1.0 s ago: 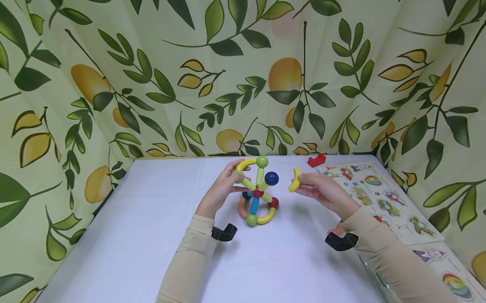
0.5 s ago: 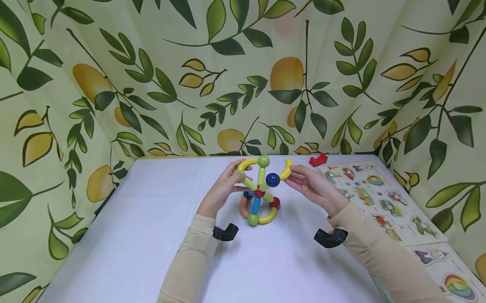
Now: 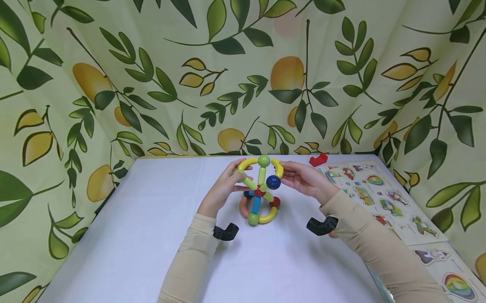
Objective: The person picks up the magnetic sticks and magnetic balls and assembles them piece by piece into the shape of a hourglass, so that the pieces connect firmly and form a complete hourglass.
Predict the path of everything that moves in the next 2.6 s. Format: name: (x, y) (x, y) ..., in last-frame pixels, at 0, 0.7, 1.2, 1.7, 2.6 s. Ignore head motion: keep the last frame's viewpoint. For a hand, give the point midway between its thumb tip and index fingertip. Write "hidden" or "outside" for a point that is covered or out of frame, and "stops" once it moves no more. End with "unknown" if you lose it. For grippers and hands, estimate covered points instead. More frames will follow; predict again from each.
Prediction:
salmon pink curved magnetic stick: (333, 234) (333, 234) (333, 234) (333, 234) (292, 200)
right hand: (284, 163) (282, 169) (276, 201) unknown

